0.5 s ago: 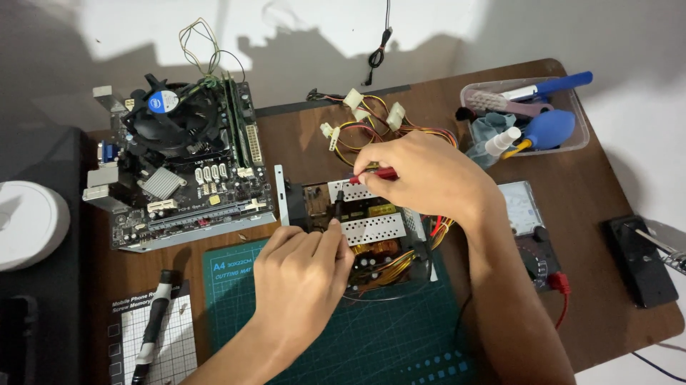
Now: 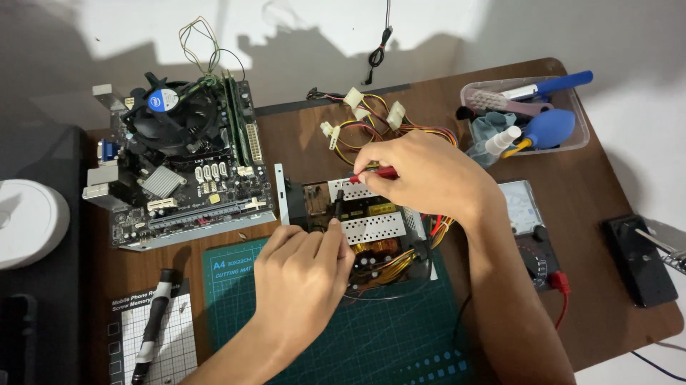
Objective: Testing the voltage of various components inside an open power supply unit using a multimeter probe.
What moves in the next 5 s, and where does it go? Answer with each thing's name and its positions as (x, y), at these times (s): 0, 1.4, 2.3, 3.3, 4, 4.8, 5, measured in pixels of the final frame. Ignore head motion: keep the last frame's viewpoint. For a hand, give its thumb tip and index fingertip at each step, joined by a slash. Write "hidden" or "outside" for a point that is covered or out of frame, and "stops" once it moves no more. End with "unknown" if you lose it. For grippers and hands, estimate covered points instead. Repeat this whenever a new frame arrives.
red multimeter probe: (382, 173) (375, 175) (388, 173) (392, 172) (391, 174) (401, 169) (401, 171)
black multimeter probe: (338, 210) (333, 209) (342, 211) (346, 210) (346, 210) (353, 209) (353, 208)
left hand: (342, 234)/(338, 229) (338, 230)/(334, 236) (341, 235)/(342, 242) (344, 235)/(345, 237) (344, 235)/(346, 235) stops
right hand: (369, 176)/(362, 183) (359, 177)/(355, 187) (369, 183)/(363, 190) (374, 178)/(368, 185) (377, 182)/(370, 189) (385, 176)/(376, 186) (387, 180)/(379, 186)

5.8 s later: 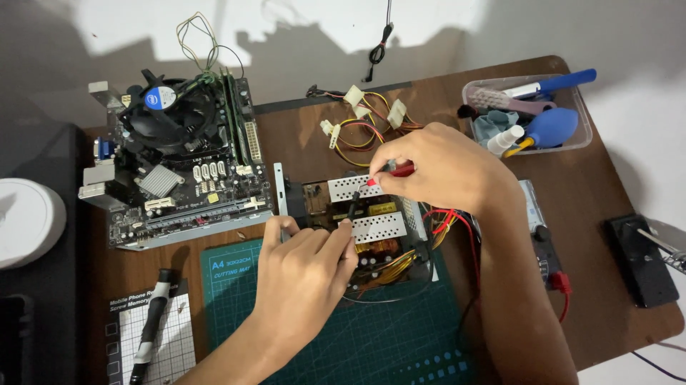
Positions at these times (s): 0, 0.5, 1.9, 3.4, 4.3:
red multimeter probe: (399, 171) (407, 170) (407, 170) (395, 175) (377, 178)
black multimeter probe: (353, 210) (354, 208) (359, 210) (335, 208) (333, 215)
left hand: (348, 235)/(350, 231) (348, 237)/(351, 230) (349, 241)/(356, 229) (339, 236)/(338, 229) (337, 238)/(335, 244)
right hand: (382, 179)/(376, 184) (393, 177)/(387, 182) (392, 176)/(386, 183) (377, 182)/(373, 190) (359, 185)/(356, 188)

